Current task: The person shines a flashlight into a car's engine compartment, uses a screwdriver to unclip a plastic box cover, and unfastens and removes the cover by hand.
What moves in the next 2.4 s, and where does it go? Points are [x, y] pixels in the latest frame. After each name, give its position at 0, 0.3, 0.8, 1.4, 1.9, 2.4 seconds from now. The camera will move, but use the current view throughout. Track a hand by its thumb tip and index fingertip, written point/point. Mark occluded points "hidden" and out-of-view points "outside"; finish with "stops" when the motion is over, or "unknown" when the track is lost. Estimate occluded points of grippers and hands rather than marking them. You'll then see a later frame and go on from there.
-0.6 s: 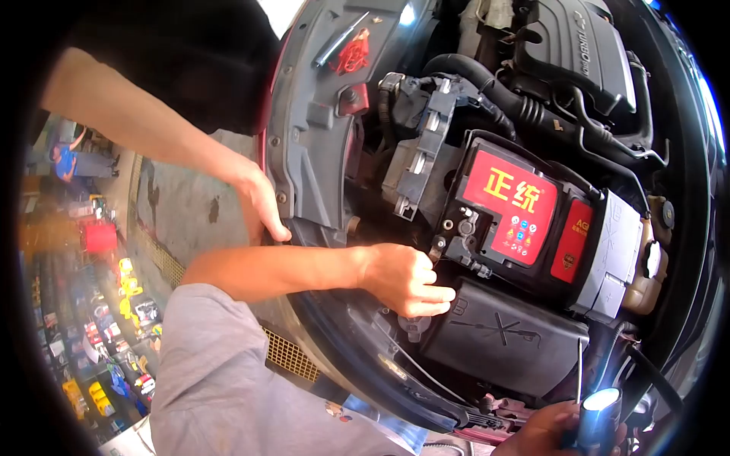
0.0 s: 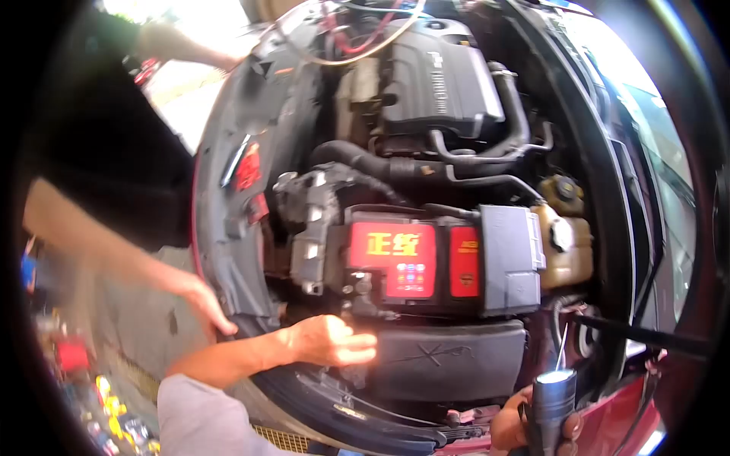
silver flashlight: [550, 420] [579, 400] [567, 399] [573, 394] [621, 368] [626, 373]
blue-handled screwdriver: [529, 408] [545, 429] [534, 427] [541, 425] [604, 402] [621, 398]
right hand: [535, 416]/[555, 386] [543, 400]/[575, 376] [536, 394]/[573, 372] [544, 394]/[587, 375] [608, 365]/[636, 341] [639, 374]/[648, 348]

